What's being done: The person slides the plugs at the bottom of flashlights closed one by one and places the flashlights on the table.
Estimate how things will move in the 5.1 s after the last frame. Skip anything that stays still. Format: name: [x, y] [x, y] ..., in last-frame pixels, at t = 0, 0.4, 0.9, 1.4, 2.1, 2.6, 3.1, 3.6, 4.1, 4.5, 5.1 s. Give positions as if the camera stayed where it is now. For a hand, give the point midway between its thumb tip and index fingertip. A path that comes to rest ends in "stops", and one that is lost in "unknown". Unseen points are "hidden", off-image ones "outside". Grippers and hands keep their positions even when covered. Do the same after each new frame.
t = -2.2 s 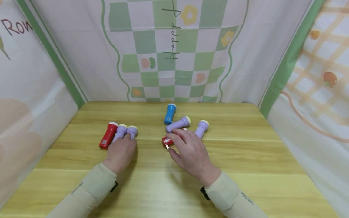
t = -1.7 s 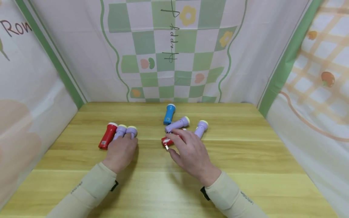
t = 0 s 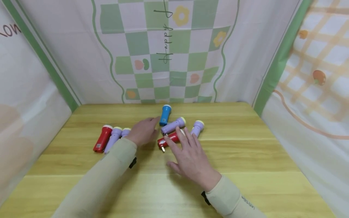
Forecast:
blue flashlight: [165, 115] [165, 115] [166, 115] [165, 115] [164, 116] [162, 117] [160, 117] [157, 120] [155, 121] [152, 122] [148, 124]
left hand: [166, 123] [168, 121] [175, 121] [176, 123] [173, 127] [172, 123] [170, 122] [167, 121] [165, 121] [162, 121] [158, 121]

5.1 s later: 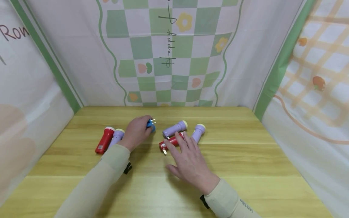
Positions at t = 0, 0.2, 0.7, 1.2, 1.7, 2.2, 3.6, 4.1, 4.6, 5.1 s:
blue flashlight: [151, 126] [149, 127] [154, 133] [160, 142] [166, 150] stops
left hand: [160, 123] [158, 123] [164, 126] [172, 132] [178, 140] [180, 144] stops

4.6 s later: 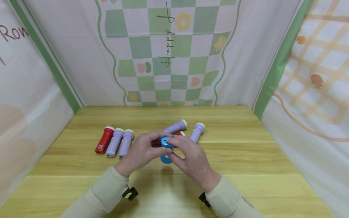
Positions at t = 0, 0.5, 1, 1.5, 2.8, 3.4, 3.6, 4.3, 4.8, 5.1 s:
blue flashlight: [166, 150] [166, 151] [165, 150] [166, 150] [157, 140] [147, 134] [145, 134] [143, 136] [143, 139] [143, 139]
left hand: [180, 144] [179, 145] [179, 145] [179, 146] [166, 137] [156, 134] [155, 134] [154, 138] [154, 141] [154, 141]

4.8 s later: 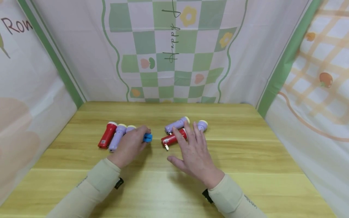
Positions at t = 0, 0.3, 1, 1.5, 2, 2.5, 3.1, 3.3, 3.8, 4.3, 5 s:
left hand: [157, 138] [157, 138] [158, 147] [154, 150] [151, 149] [150, 149] [151, 149] [155, 147] [169, 139] [178, 139] [181, 138]

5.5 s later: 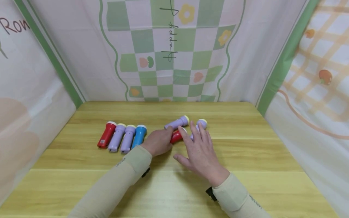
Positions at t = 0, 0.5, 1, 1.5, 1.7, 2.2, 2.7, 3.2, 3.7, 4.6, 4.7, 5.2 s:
red flashlight: [174, 137] [173, 136] [171, 136] [170, 137] [170, 139] [169, 141] [171, 141] [173, 142] [173, 145] stops
left hand: [180, 138] [182, 142] [183, 142] [182, 140] [182, 140] [180, 146] [180, 141] [181, 142] [183, 143] [185, 142] stops

